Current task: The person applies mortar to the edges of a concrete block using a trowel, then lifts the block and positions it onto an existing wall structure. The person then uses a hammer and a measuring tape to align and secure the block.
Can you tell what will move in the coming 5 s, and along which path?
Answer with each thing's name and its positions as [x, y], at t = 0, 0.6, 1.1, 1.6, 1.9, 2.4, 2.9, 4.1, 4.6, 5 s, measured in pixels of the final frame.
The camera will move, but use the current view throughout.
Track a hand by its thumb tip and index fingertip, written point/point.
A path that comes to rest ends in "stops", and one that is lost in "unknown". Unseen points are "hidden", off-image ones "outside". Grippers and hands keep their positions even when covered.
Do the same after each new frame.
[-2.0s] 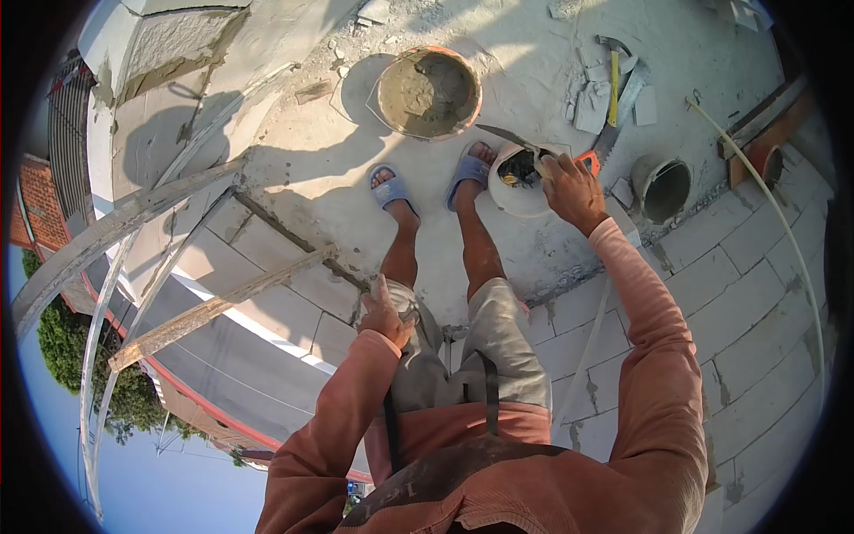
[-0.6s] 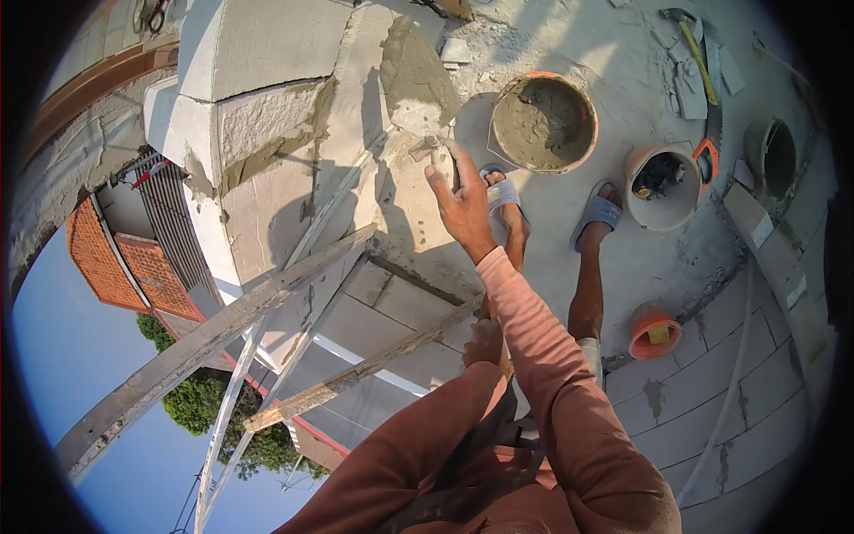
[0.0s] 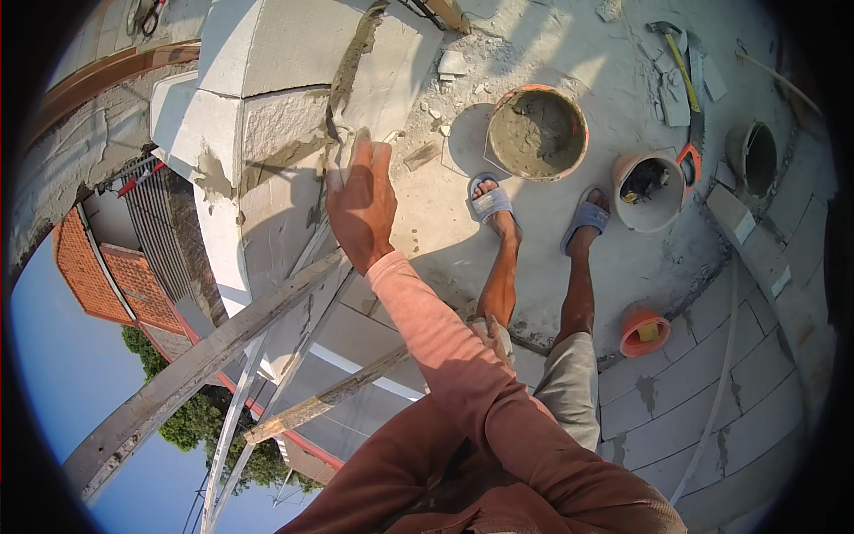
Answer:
pointed steel trowel with wooden handle: [336, 117] [393, 69] [359, 129] [332, 162] [382, 105] [521, 155] [517, 155] [329, 129] [387, 76] [350, 119]
right hand: [335, 167]/[366, 129] [389, 124]/[419, 97] [356, 189]/[386, 160] [346, 230]/[371, 191] [381, 167]/[403, 144] [541, 186]/[549, 174] [523, 174]/[528, 178] [325, 186]/[357, 151] [389, 117]/[410, 100] [360, 163]/[378, 141]

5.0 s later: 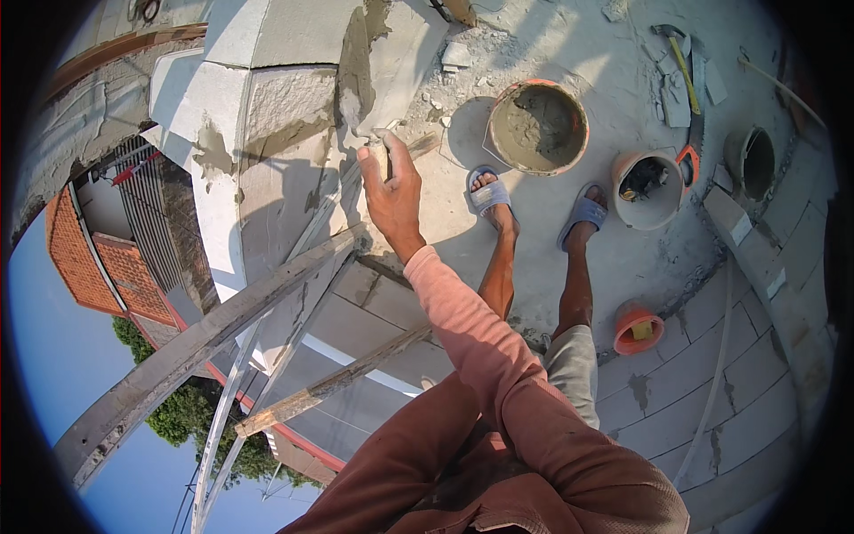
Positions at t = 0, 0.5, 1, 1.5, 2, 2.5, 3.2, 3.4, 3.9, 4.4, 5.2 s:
pointed steel trowel with wooden handle: [355, 101] [378, 71] [481, 147] [571, 145] [616, 163] [565, 149] [501, 88] [430, 42] [343, 12] [376, 13] [538, 66]
left hand: [504, 342]/[488, 311] [518, 336]/[501, 306] [511, 345]/[494, 305] [542, 344]/[511, 315] [593, 346]/[555, 322] [610, 344]/[572, 326] [605, 339]/[564, 323] [611, 330]/[568, 316] [610, 324]/[571, 310] [612, 325]/[571, 310] [616, 333]/[574, 313]
right hand: [363, 146]/[382, 125] [385, 111]/[407, 91] [482, 210]/[484, 202] [598, 169]/[597, 149] [653, 172]/[651, 156] [607, 138]/[592, 131] [576, 108]/[553, 77] [528, 41]/[490, 7] outside outside [611, 76]/[589, 47]

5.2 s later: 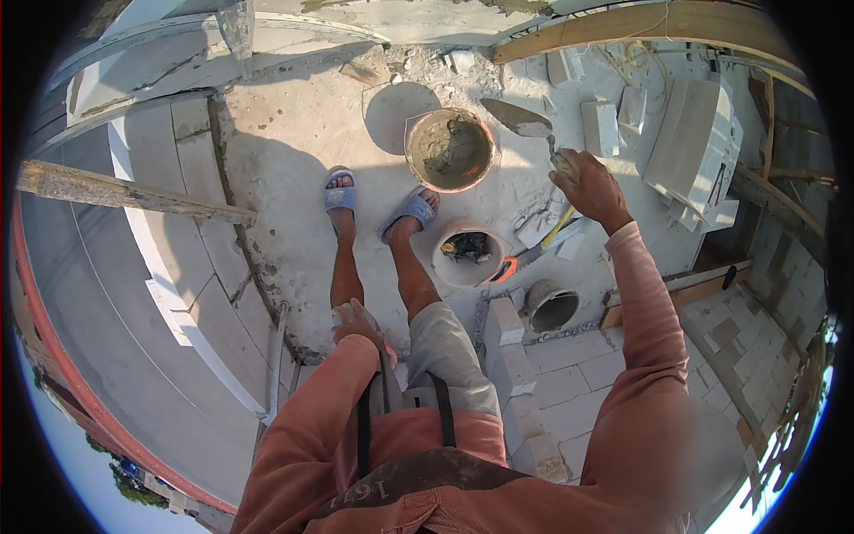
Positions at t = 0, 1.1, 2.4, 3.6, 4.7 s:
pointed steel trowel with wooden handle: [528, 125] [450, 161] outside [453, 170] [588, 63]
left hand: [381, 335]/[351, 295] [375, 342]/[349, 306] [387, 325]/[357, 291] [380, 346]/[352, 313] [366, 317]/[345, 275]
right hand: [559, 173]/[563, 151] [466, 195]/[472, 179] [622, 67]/[621, 50] [491, 186]/[491, 174] [621, 145]/[632, 113]

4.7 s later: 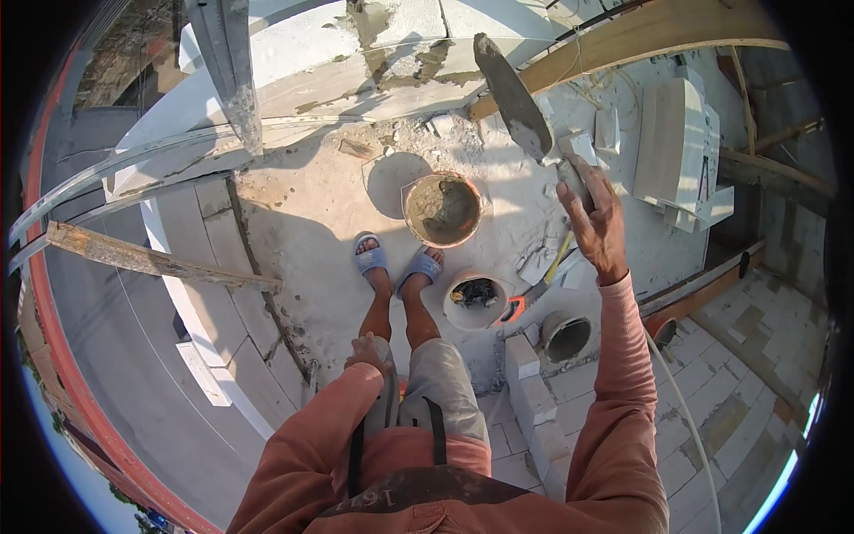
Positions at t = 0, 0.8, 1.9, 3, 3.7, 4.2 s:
pointed steel trowel with wooden handle: [524, 123] [492, 43] [363, 60] [475, 172] [493, 68] [538, 91]
right hand: [563, 185]/[570, 154] [563, 79]/[562, 55] [406, 121]/[423, 101] [497, 225]/[490, 224] [554, 122]/[551, 99] [567, 159]/[579, 135]

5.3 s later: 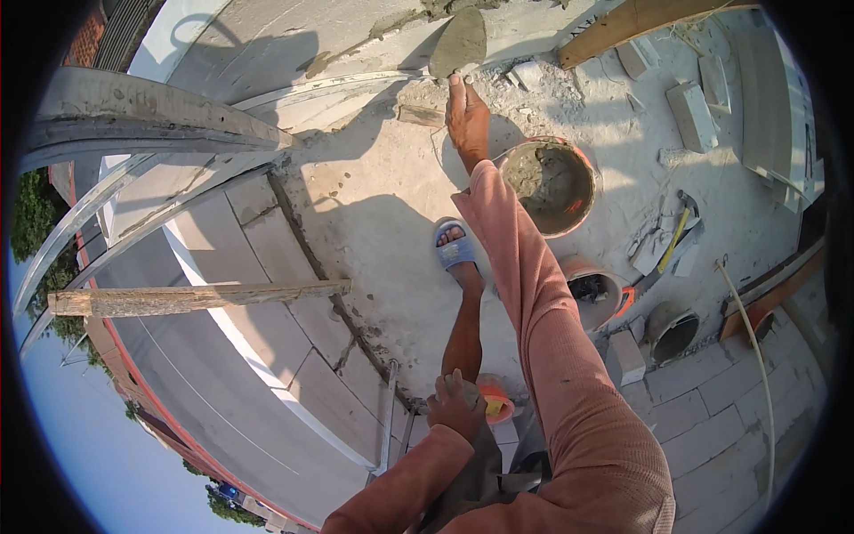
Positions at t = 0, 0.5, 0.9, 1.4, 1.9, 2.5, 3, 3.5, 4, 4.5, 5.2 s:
pointed steel trowel with wooden handle: [460, 51] [524, 59] outside outside outside [608, 106] [562, 256] [549, 234] [528, 158] [501, 48] [553, 245]
left hand: [483, 398]/[455, 368] [481, 392]/[453, 364] [488, 389]/[460, 361] [496, 389]/[467, 363] [507, 392]/[476, 368] [498, 395]/[466, 380] [482, 435]/[436, 404] [427, 450]/[400, 411] [402, 446]/[382, 408] [395, 441]/[375, 404] [402, 441]/[384, 405]
right hand: [454, 75]/[450, 98] [573, 100]/[578, 78] [594, 10]/outside [708, 1]/outside [577, 15]/outside [661, 163]/[672, 162] [571, 283]/[576, 287] [559, 256]/[544, 267] [532, 187]/[505, 186] [508, 67]/[458, 51] [551, 279]/[549, 281]

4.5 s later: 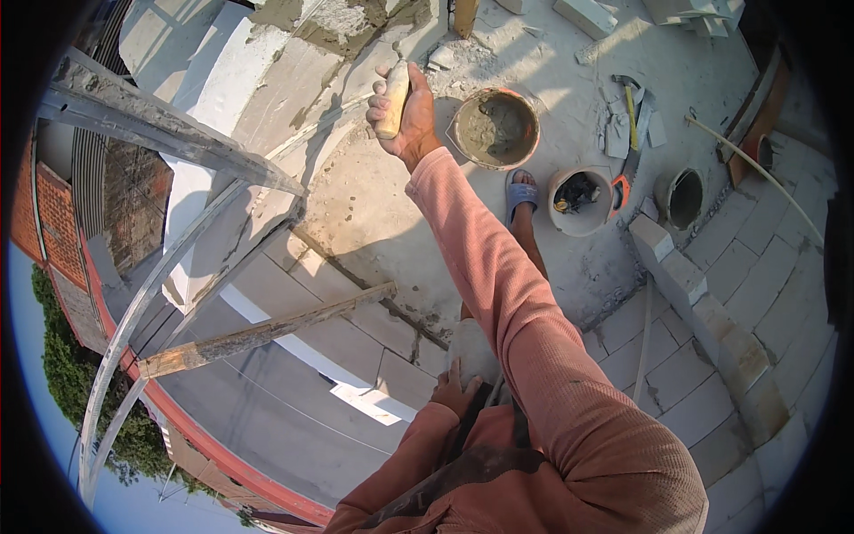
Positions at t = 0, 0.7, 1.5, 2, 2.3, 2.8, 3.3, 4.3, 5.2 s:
pointed steel trowel with wooden handle: [404, 51] [529, 162] [512, 137] [568, 145] [536, 135] [600, 134] [480, 201] [505, 212] [520, 148]
orange bucket of mortar: [496, 128] [496, 128] [496, 128] [491, 126] [505, 129] [479, 168] [453, 209] stops
left hand: [479, 376]/[453, 354] [486, 373]/[460, 352] [464, 173]/[447, 178] [428, 148]/[442, 146] [459, 144]/[460, 144] [435, 189]/[436, 188] [453, 267]/[448, 267] [590, 335]/[559, 339] [504, 241]/[499, 250]
right hand: [414, 59]/[382, 65] [540, 186]/[543, 191] [538, 153]/[538, 153] [597, 158]/[600, 154] [574, 143]/[572, 130] [627, 142]/[622, 130] [512, 218]/[514, 207] [538, 217]/[540, 200] [547, 157]/[543, 141]

